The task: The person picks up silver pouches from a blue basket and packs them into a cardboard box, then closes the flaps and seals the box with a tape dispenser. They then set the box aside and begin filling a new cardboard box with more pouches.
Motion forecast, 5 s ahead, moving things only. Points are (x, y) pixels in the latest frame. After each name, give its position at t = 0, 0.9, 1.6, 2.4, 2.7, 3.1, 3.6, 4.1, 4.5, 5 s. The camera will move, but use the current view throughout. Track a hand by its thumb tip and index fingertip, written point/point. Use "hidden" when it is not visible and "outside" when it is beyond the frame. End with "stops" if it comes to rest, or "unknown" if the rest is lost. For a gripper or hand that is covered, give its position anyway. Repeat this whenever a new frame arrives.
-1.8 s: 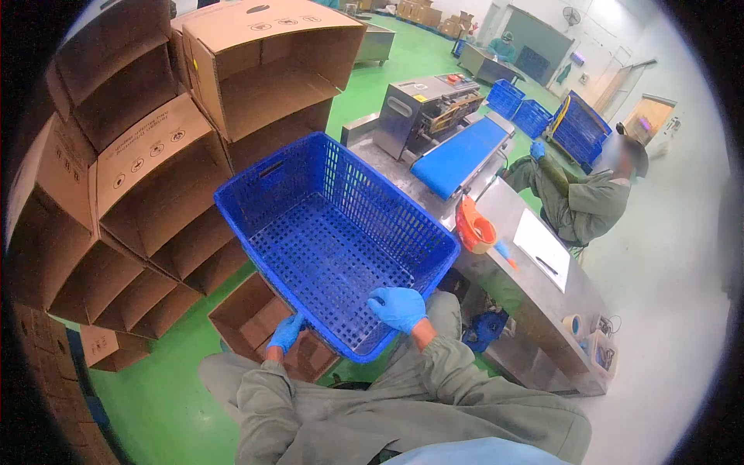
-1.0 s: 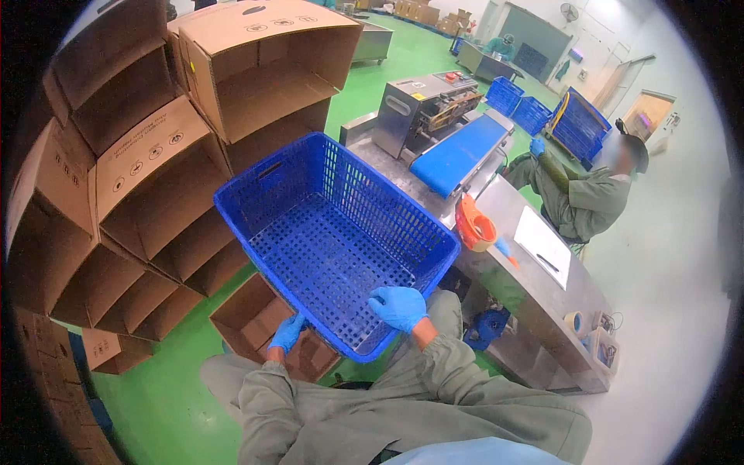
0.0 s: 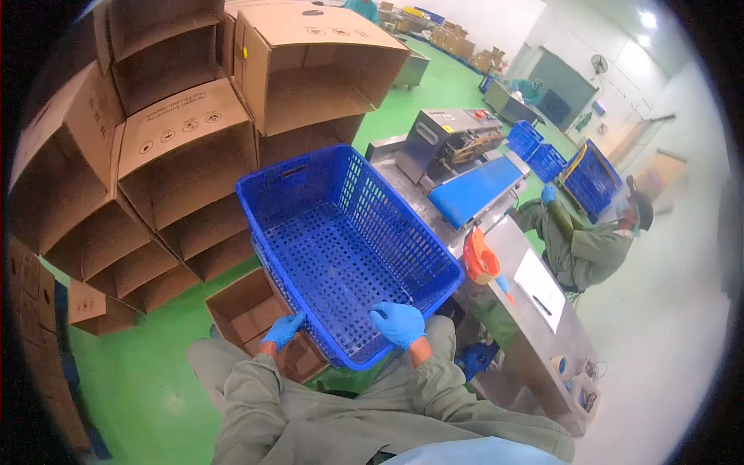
blue plastic basket: (339, 256) (340, 255) (342, 255) (363, 258) (383, 258) (380, 253) (375, 250) stops
left hand: (304, 314)/(302, 323) (302, 317)/(297, 324) (302, 314)/(301, 322) (276, 304)/(279, 305) (255, 230)/(245, 218) (265, 222)/(253, 211) (269, 221)/(255, 215) (268, 222)/(258, 226) stops
right hand: (374, 314)/(376, 310) (374, 314)/(376, 312) (375, 312)/(378, 312) (375, 315)/(379, 318) (386, 253)/(384, 259) (422, 227)/(414, 225) (417, 237)/(412, 235) stops

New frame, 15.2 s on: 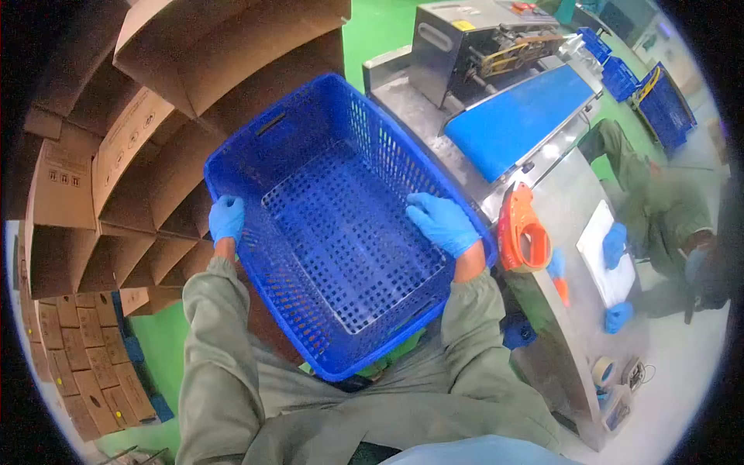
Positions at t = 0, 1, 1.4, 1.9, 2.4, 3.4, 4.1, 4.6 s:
blue plastic basket: (341, 226) (339, 223) (342, 226) (345, 228) (346, 224) (349, 220) (326, 240) (317, 234)
left hand: (238, 199)/(235, 201) (238, 203)/(235, 205) (238, 201)/(236, 204) (239, 201)/(234, 205) (238, 202)/(236, 204) (236, 202)/(232, 190) (250, 280)/(260, 276) (267, 306)/(264, 293)
right hand: (410, 210)/(411, 202) (413, 211)/(414, 202) (414, 212)/(416, 202) (415, 207)/(414, 199) (418, 205)/(418, 196) (420, 209)/(426, 210) (397, 301)/(401, 292) (395, 295)/(405, 290)

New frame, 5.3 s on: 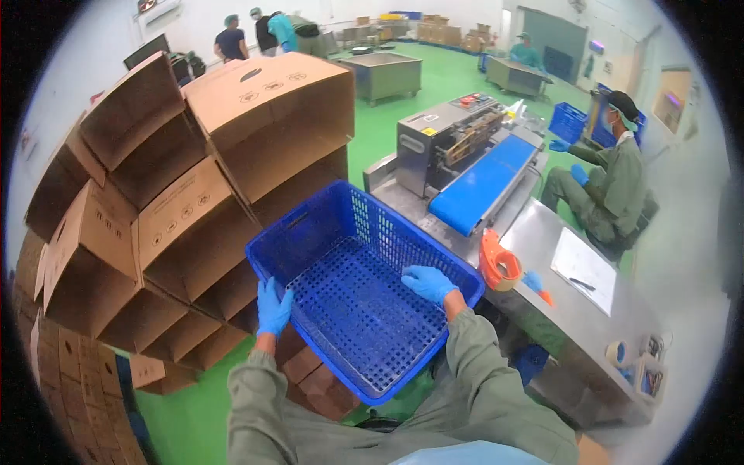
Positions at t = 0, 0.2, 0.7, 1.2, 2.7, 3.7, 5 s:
left hand: (289, 293)/(271, 278) (294, 295)/(278, 285) (299, 294)/(285, 291) stops
right hand: (405, 285)/(406, 280) (406, 272)/(405, 265) (417, 267)/(417, 262) stops

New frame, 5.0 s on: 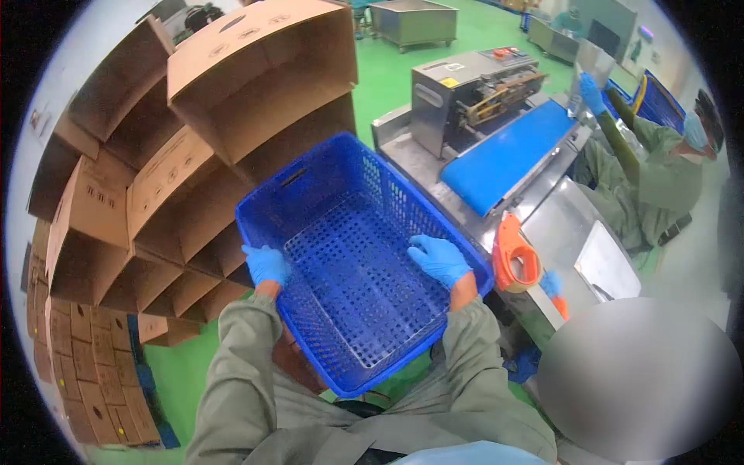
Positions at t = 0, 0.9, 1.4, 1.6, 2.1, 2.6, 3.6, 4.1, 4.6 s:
left hand: (279, 258)/(270, 259) (271, 243)/(254, 235) (266, 249)/(257, 251) stops

